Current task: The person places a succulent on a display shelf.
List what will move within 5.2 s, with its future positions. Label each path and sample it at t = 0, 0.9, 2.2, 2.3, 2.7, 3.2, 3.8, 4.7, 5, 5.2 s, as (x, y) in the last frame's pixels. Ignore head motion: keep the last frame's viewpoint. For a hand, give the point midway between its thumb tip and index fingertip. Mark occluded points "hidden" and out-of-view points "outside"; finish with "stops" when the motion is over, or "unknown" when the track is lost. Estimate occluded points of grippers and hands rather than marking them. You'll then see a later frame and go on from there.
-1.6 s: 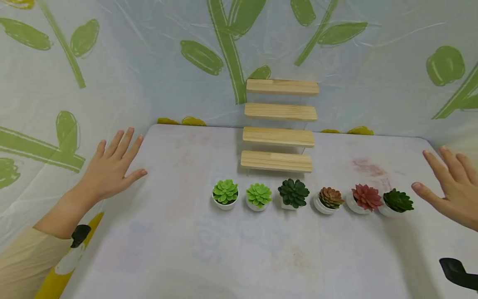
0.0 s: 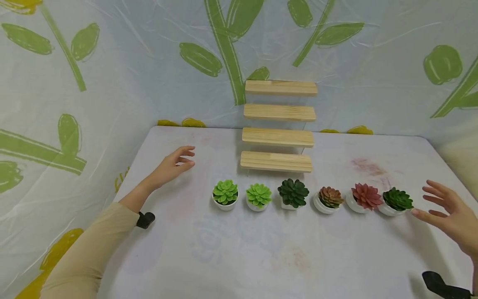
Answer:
dark green succulent in round white pot: (395, 202) (395, 202) (395, 202) (396, 202) (404, 198) (417, 182) (408, 147) (365, 109) (350, 98) (337, 92)
left hand: (202, 155) (237, 152) (252, 156) stops
right hand: (427, 193) (412, 197) (404, 204) (405, 204) (412, 201) (424, 186) (416, 149) (370, 112) (355, 98) (344, 92)

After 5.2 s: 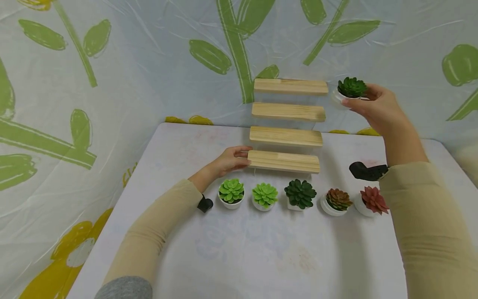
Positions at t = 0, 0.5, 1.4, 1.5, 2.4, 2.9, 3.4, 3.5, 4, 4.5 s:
dark green succulent in round white pot: (350, 92) (320, 84) (302, 77) (301, 77) (295, 74) stops
right hand: (356, 92) (326, 83) (308, 75) (309, 75) (303, 71) (312, 71) (328, 67) (333, 67) (361, 75) (387, 112)

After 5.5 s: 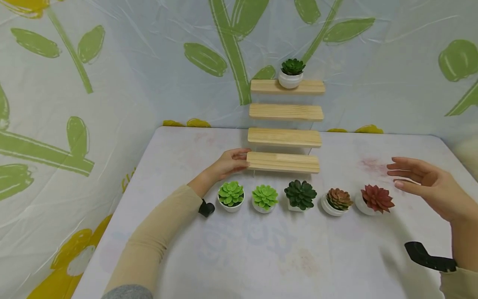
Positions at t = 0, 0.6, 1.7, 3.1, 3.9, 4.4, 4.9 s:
red succulent in white pot: (375, 200) (375, 200) (371, 200) (364, 154) (333, 121) (309, 107) (292, 105)
right hand: (401, 172) (399, 192) (380, 203) (372, 154) (340, 121) (314, 108) (294, 105)

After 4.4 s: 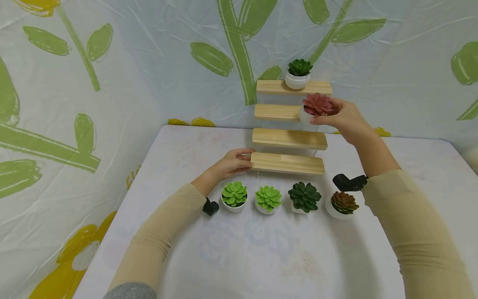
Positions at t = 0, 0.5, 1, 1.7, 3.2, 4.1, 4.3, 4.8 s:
red succulent in white pot: (316, 109) (298, 106) (286, 102) stops
right hand: (320, 109) (301, 106) (291, 102) (291, 99) (334, 127) (362, 171) (364, 182) (362, 199)

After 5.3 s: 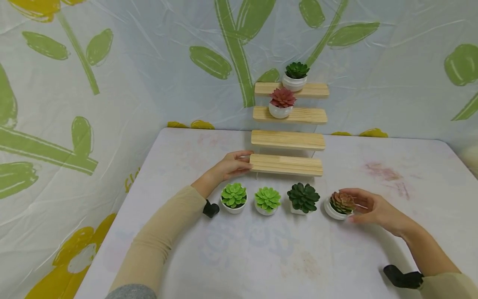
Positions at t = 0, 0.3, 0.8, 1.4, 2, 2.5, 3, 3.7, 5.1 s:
brown-green succulent in white pot: (340, 205) (340, 205) (339, 204) (341, 198) (342, 189) (342, 180) (342, 170) (341, 155) (330, 121)
right hand: (352, 204) (349, 205) (347, 204) (349, 197) (350, 188) (350, 180) (350, 170) (347, 155) (337, 122)

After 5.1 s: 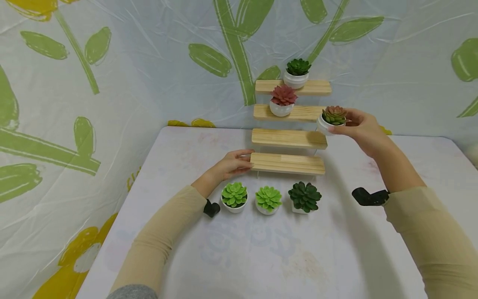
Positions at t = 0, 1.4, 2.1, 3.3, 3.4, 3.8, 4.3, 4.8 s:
brown-green succulent in white pot: (332, 120) (312, 104) stops
right hand: (339, 120) (320, 99) (326, 99) (337, 142) (335, 148) (334, 176) (332, 193) (320, 201)

